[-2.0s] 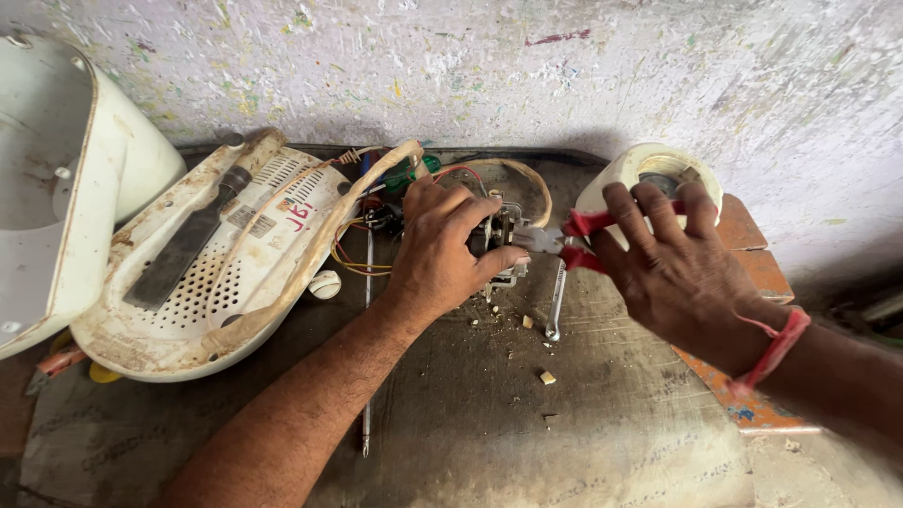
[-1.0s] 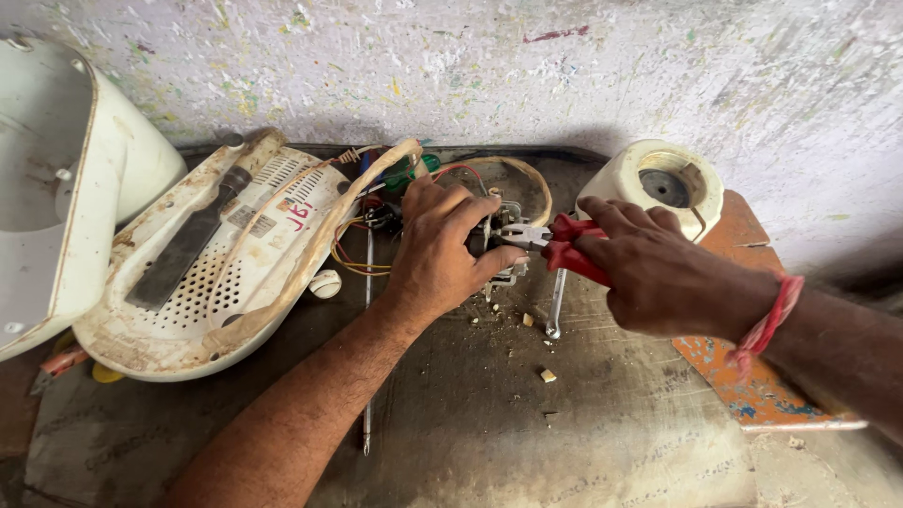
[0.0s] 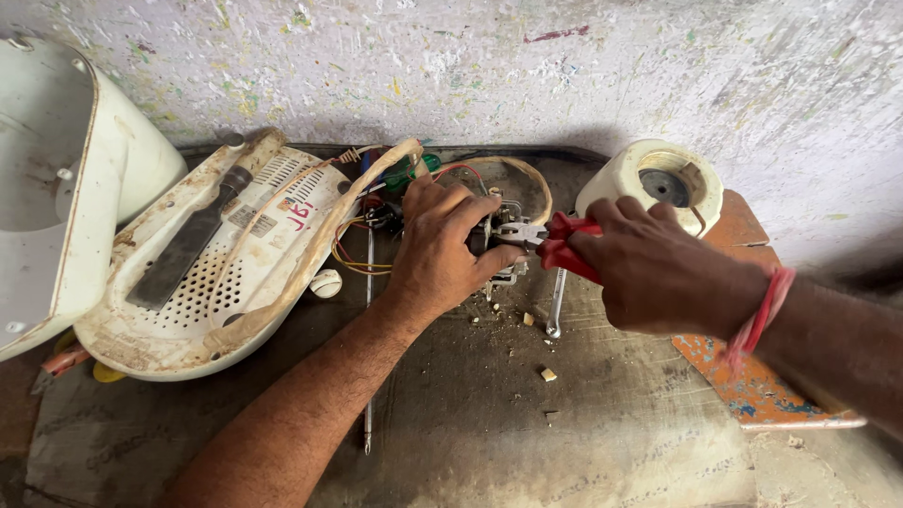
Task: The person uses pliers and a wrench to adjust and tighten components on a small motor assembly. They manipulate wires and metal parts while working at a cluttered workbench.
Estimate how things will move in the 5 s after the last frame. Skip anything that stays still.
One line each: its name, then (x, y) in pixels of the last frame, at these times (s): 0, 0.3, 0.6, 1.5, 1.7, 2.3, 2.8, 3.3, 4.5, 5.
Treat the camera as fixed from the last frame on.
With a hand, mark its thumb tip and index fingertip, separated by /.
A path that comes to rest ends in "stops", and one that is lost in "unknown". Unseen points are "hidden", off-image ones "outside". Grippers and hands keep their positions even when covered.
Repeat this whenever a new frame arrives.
red-handled pliers: (564, 241) (584, 234) (566, 242) (567, 234) (579, 233) (565, 243) (568, 239) (567, 236) (574, 230) (558, 242)
right hand: (622, 285)/(584, 257) (627, 267)/(589, 211) (622, 288)/(562, 250) (579, 254)/(576, 209) (631, 277)/(573, 226) (620, 288)/(575, 262) (619, 280)/(570, 233) (632, 282)/(574, 237) (623, 258)/(589, 218) (614, 284)/(574, 247)

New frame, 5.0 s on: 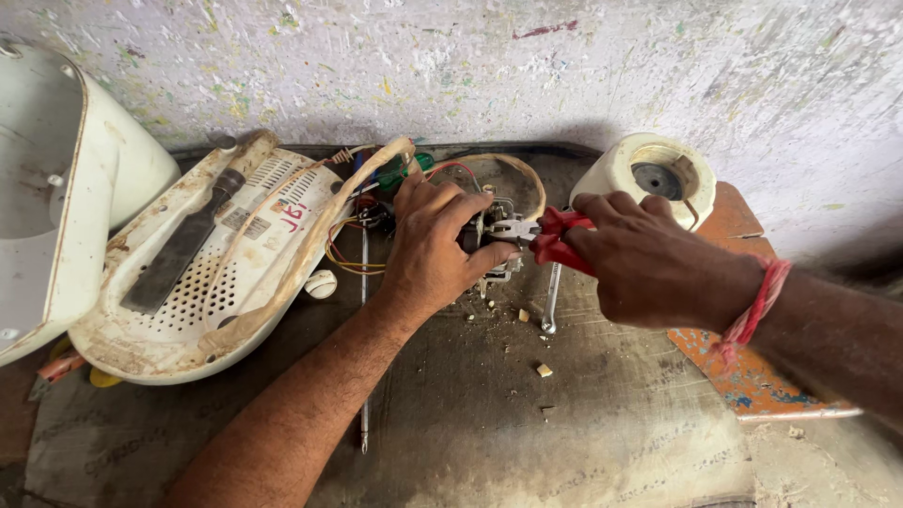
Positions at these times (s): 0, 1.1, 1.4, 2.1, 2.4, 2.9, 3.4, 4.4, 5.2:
red-handled pliers: (556, 237) (620, 270) (638, 280) stops
small metal motor assembly with wires: (477, 236) (497, 226) stops
left hand: (517, 258)/(489, 201) (494, 225)/(495, 206) (487, 237)/(475, 218) (484, 214)/(481, 211) (483, 213)/(478, 214) (481, 212)/(478, 216) (489, 220)/(478, 212) (481, 221)/(478, 216) (488, 215)/(482, 218)
right hand: (613, 278)/(572, 242) (484, 275)/(490, 174) (488, 283)/(494, 182) (487, 277)/(500, 174) (488, 279)/(498, 181) (488, 280)/(497, 178) (486, 276)/(499, 177) (487, 281)/(498, 178) (502, 271)/(511, 174)

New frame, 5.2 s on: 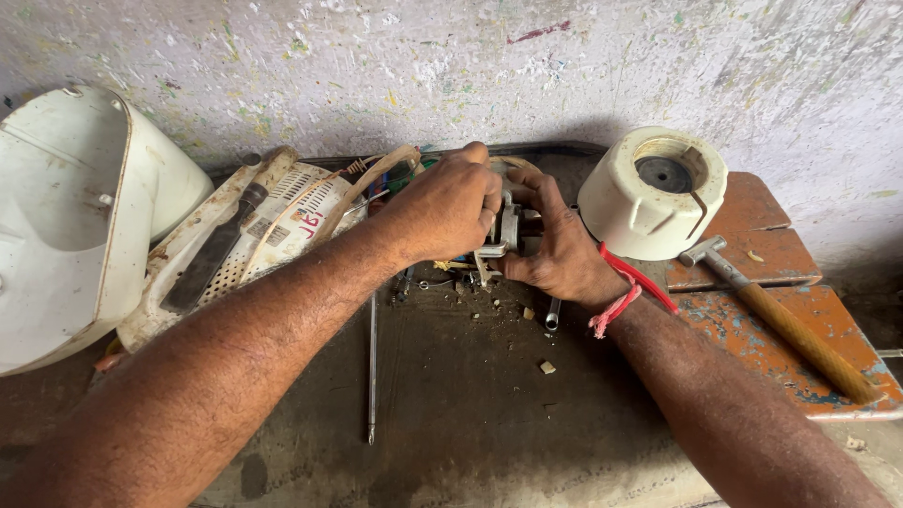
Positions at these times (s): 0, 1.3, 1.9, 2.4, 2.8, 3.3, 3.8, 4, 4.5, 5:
left hand: (484, 215)/(478, 219) (487, 224)/(493, 207) (487, 218)/(487, 216) (484, 212)/(489, 213) (481, 222)/(481, 211) (495, 240)/(497, 214) (480, 217)/(489, 221) (472, 219)/(485, 207) (478, 224)/(493, 218) (490, 220)/(488, 209)

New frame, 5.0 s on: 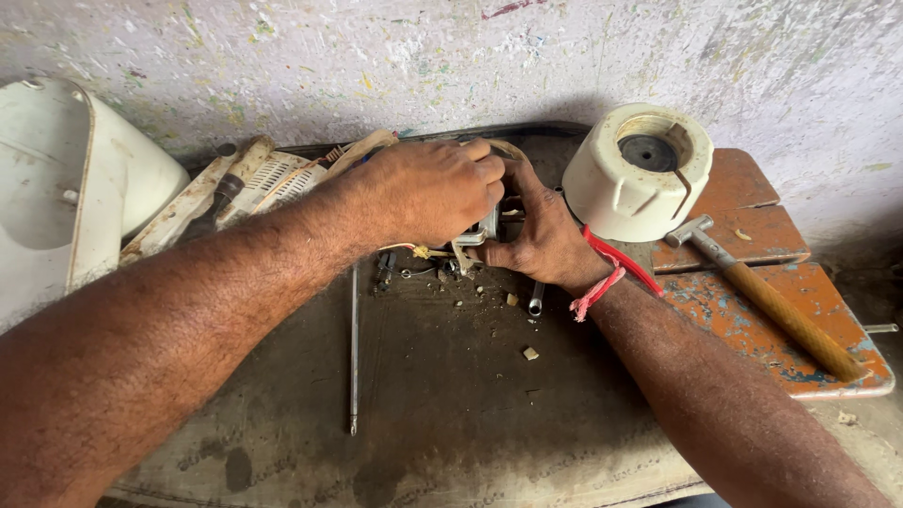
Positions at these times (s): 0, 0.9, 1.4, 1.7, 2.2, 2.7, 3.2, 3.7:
left hand: (471, 205)/(469, 193) (465, 223)/(471, 199) (451, 215)/(470, 199) (459, 216)/(476, 198) (457, 209)/(465, 195) (448, 217)/(477, 198) (467, 224)/(477, 193) (463, 215)/(477, 195)

